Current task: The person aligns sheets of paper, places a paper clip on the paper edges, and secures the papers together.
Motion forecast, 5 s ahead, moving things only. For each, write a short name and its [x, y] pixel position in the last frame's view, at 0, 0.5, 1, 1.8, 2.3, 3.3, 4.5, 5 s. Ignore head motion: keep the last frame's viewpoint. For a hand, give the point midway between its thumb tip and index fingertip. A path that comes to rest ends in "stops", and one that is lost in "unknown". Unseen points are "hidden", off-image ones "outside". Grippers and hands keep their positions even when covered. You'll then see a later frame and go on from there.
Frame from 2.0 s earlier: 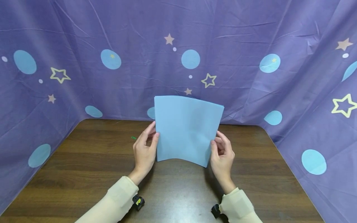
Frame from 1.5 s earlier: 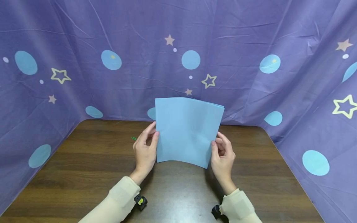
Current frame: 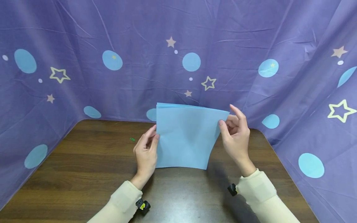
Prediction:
right hand: [221, 113] [217, 106] [207, 103] [180, 106] [173, 107] [167, 109] stops

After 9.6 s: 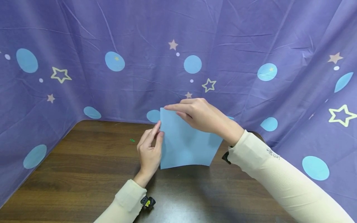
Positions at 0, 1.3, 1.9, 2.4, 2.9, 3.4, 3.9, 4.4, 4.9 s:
right hand: [168, 111] [174, 112] [175, 111] [177, 110] [179, 110] [180, 110] [180, 110] [183, 110] [185, 110]

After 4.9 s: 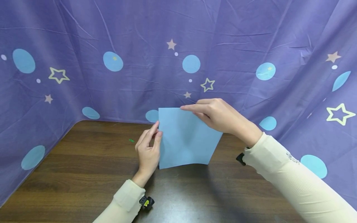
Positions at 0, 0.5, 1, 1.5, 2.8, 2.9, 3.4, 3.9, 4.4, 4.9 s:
right hand: [184, 111] [185, 110] [187, 110] [190, 111] [197, 111] [197, 111] [199, 111] [201, 111] stops

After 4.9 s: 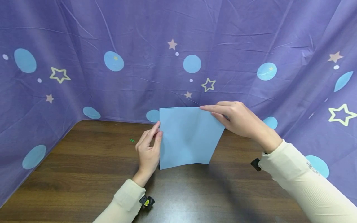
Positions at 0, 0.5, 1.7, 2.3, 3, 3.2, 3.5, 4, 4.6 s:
right hand: [204, 111] [204, 112] [205, 112] [207, 112] [211, 113] [212, 113] [214, 114] [217, 114] [220, 114]

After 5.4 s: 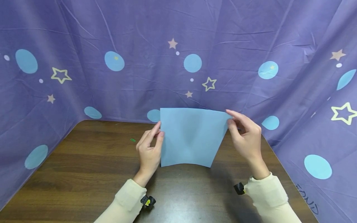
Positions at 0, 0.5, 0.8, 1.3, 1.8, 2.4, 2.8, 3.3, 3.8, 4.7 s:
right hand: [225, 116] [228, 117] [228, 118] [228, 120] [226, 123] [227, 124] [226, 125] [225, 126] [223, 129] [222, 132]

